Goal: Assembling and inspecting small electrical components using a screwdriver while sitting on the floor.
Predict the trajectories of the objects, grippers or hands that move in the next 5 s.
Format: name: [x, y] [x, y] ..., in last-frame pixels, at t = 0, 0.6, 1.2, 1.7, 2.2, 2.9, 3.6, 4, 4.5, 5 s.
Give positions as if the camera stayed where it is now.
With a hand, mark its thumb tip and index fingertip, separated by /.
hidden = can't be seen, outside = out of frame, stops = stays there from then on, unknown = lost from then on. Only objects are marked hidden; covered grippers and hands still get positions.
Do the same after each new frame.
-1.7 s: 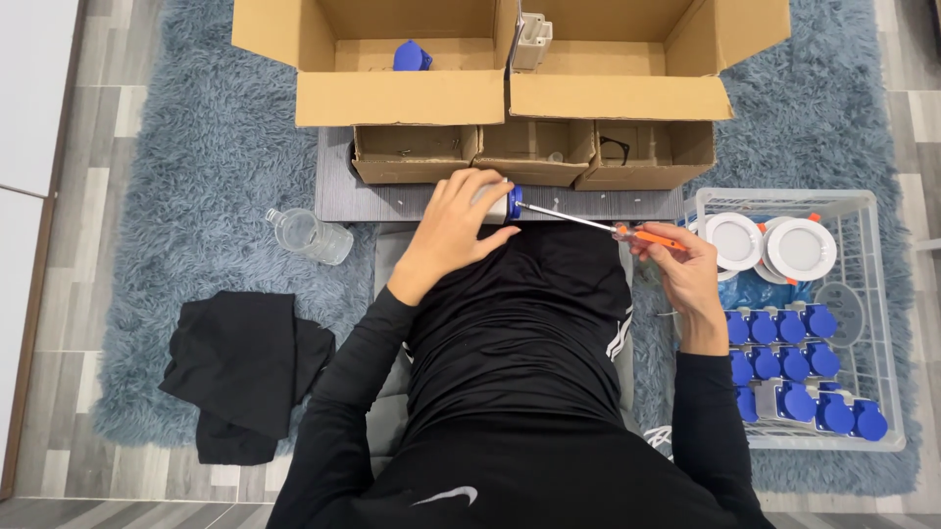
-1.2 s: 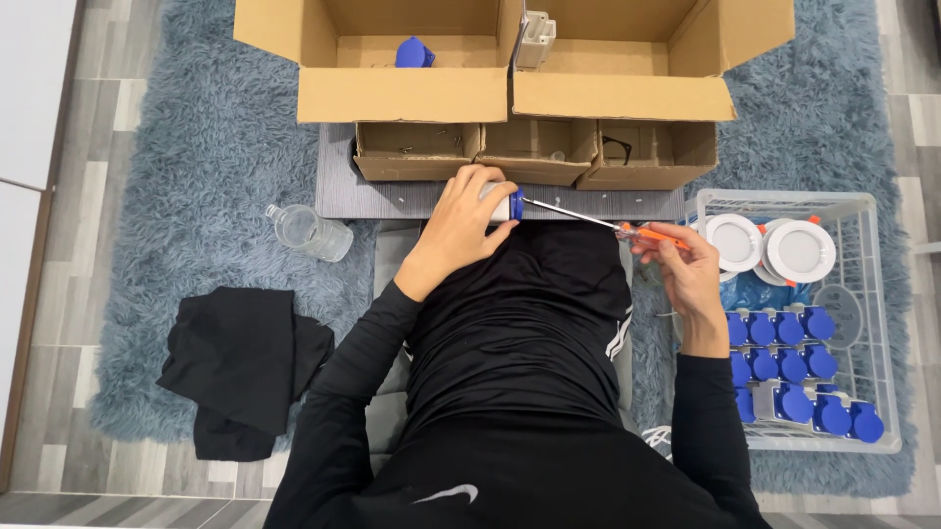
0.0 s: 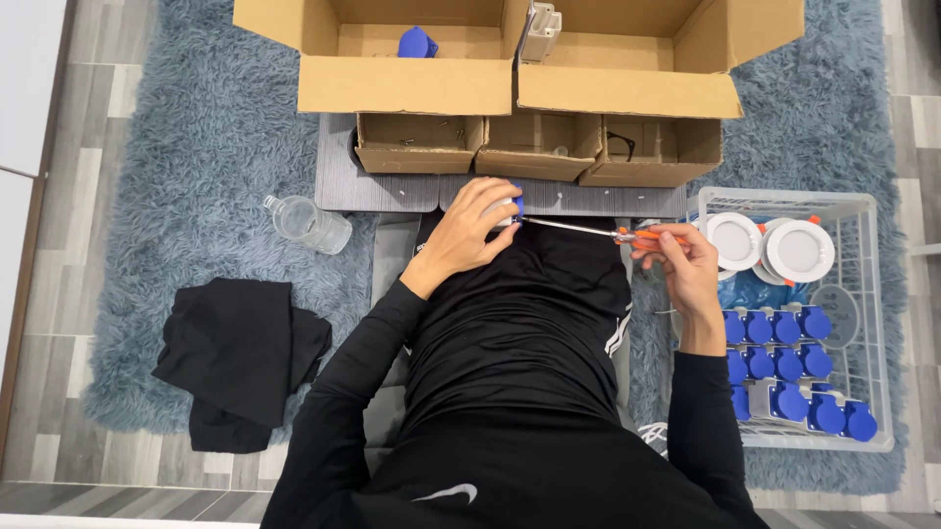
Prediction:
right hand: [668, 234]/[657, 227] [665, 238]/[660, 229] [637, 243]/[639, 231] [639, 239]/[640, 225] [642, 238]/[638, 231] [646, 245]/[647, 235] [644, 234]/[632, 237] [652, 228]/[628, 229] [639, 246]/[637, 235] [638, 249]/[642, 236]

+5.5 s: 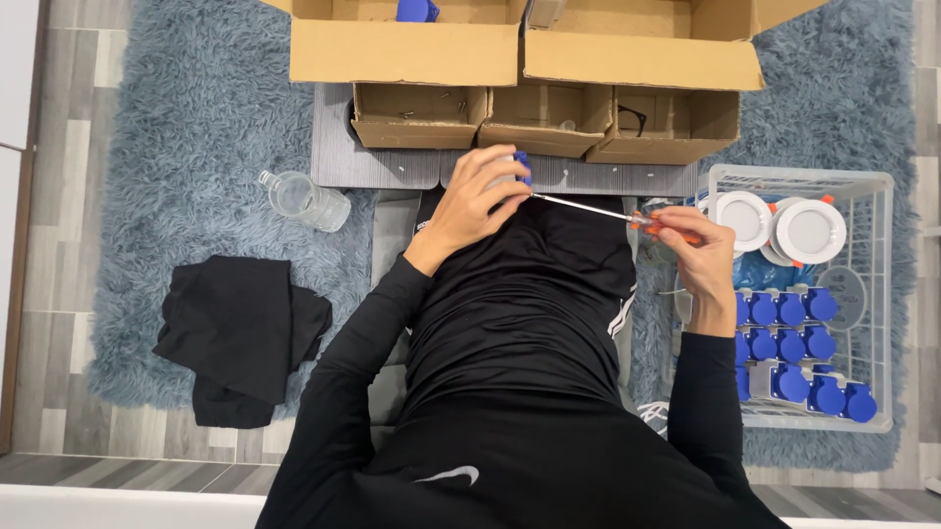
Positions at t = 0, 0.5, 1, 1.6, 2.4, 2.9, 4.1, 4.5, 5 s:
orange-handled screwdriver: [617, 216] [574, 240] [543, 248] [539, 252] [532, 252] stops
blue lidded socket with black core: [523, 172] [525, 175] [526, 174] [521, 179] [540, 225] [513, 205] [475, 184] [483, 191] [474, 209]
small metal screw: [529, 193] [450, 102] hidden hidden hidden hidden hidden hidden hidden
thin black rubber gasket: hidden hidden hidden hidden [560, 212] [620, 199] [672, 126] stops
left hand: [528, 191]/[530, 188] [443, 105]/[438, 107] [523, 214]/[545, 168] [518, 206]/[541, 168] [548, 252]/[558, 223] [532, 231]/[524, 204] [453, 181]/[470, 152] [457, 181]/[484, 163] [469, 193]/[491, 193]
right hand: [660, 228]/[664, 215] [613, 250]/[611, 233] [573, 265]/[571, 249] [572, 265]/[567, 251] [565, 211]/[558, 197] [639, 178]/[629, 180] [631, 187]/[635, 173] [622, 211]/[619, 201] [553, 270]/[552, 254]

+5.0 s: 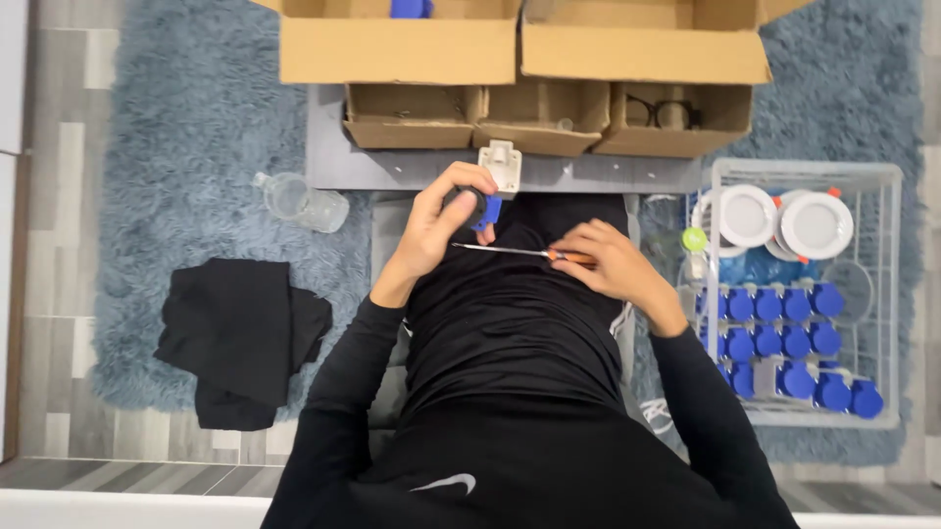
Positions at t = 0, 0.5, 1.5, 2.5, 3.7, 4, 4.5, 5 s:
orange-handled screwdriver: [532, 253] [567, 250] [557, 251] [548, 252] [530, 265] stops
blue lidded socket with black core: [473, 207] [463, 210] [458, 206] [454, 203] [450, 208] [449, 200] stops
left hand: [468, 191]/[491, 190] [481, 194]/[483, 194] [479, 185]/[476, 199] [481, 183]/[473, 193] [474, 183]/[467, 205] [473, 178]/[466, 196] stops
right hand: [556, 266]/[555, 250] [591, 271]/[588, 251] [578, 269]/[570, 254] [568, 272]/[567, 251] [559, 274]/[539, 285] [562, 275]/[546, 263] [552, 281]/[548, 259] [555, 280]/[546, 266]

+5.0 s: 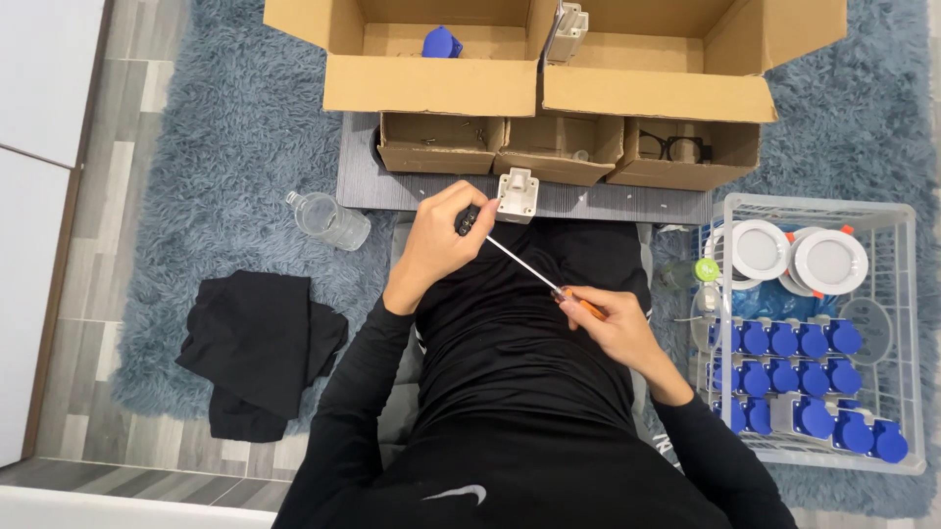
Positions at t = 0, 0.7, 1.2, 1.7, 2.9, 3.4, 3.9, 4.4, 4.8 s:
orange-handled screwdriver: [547, 282] [541, 289] [543, 278] [540, 281] [536, 275] [536, 276] [535, 270] [532, 262] [529, 260]
blue lidded socket with black core: [469, 220] [470, 222] [467, 218] [465, 215] [464, 208] [462, 209] [460, 209] [438, 195] [476, 213]
left hand: [495, 201]/[486, 217] [494, 199]/[484, 222] [492, 195]/[483, 219] [490, 191]/[482, 214] [483, 185]/[477, 211] [483, 183]/[476, 210] [478, 182]/[472, 209] [464, 179]/[449, 180] [515, 233]/[497, 181]
right hand: [565, 305]/[557, 291] [566, 301]/[545, 305] [558, 303]/[553, 284] [564, 296]/[546, 287] [551, 302]/[547, 280] [553, 299]/[546, 278] [549, 296]/[547, 270] [554, 291]/[552, 272] [550, 275]/[557, 258]

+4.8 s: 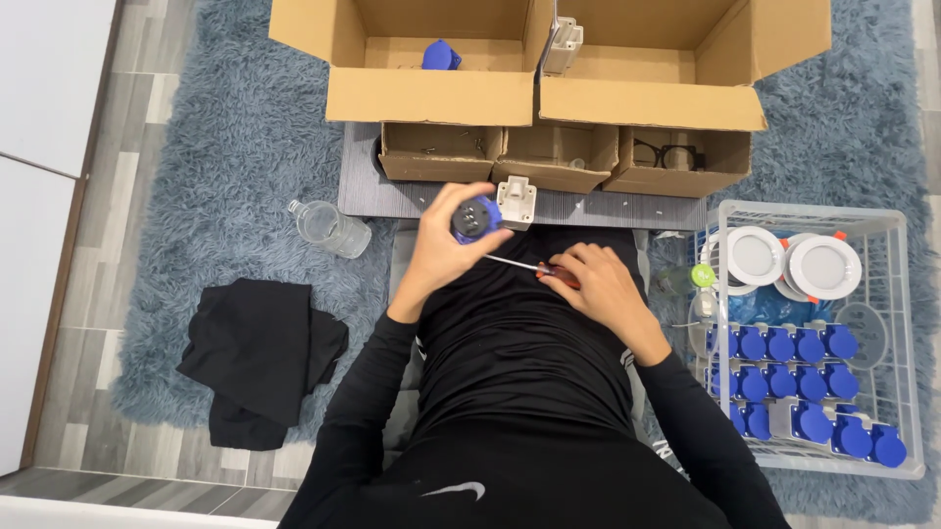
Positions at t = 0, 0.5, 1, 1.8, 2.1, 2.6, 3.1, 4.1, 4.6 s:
blue lidded socket with black core: [473, 219] [531, 248] [538, 259] [543, 266] [544, 261] [546, 255] [551, 252] [550, 259] [553, 260]
left hand: [511, 238]/[493, 188] [526, 230]/[547, 223] [522, 229]/[539, 237] [535, 242]/[541, 240] [546, 252]/[544, 235] [567, 274]/[554, 228] [556, 274]/[553, 227] [547, 257]/[558, 237] [559, 283]/[564, 243]
right hand: [547, 280]/[554, 263] [515, 282]/[541, 225] [563, 285]/[554, 249] [538, 288]/[554, 257] [541, 272]/[564, 242] [569, 266]/[579, 227] [558, 266]/[564, 240] [552, 274]/[557, 253] [562, 272]/[572, 235]

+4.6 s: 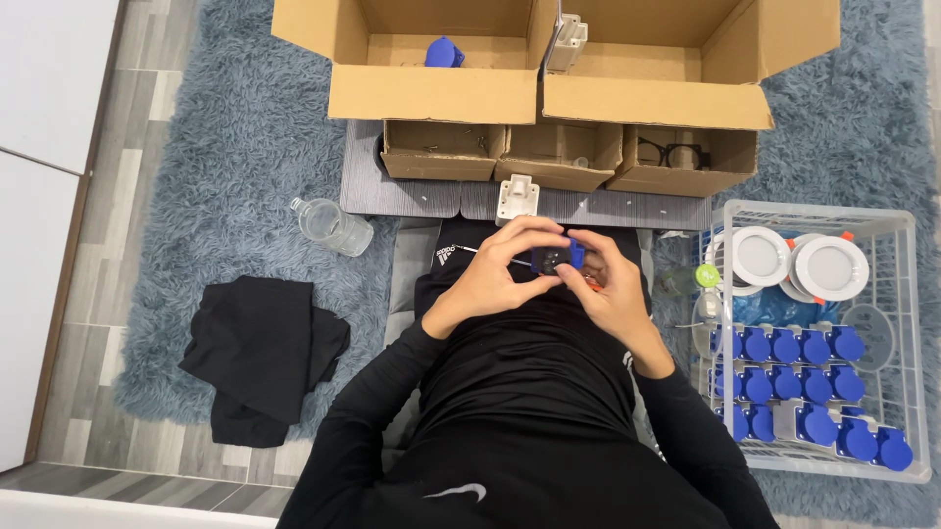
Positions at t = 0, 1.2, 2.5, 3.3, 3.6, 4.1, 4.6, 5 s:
left hand: [563, 280]/[568, 241] [550, 257]/[560, 233] [561, 283]/[561, 233] [561, 279]/[567, 243] [544, 252]/[557, 232] [561, 280]/[562, 234] [547, 261]/[557, 229] [561, 280]/[563, 243]
right hand: [565, 269]/[575, 232] [555, 276]/[560, 253] [567, 264]/[568, 236] [571, 266]/[571, 239] [555, 274]/[559, 246] [569, 263]/[570, 240] [557, 273]/[564, 249] [570, 265]/[572, 237]

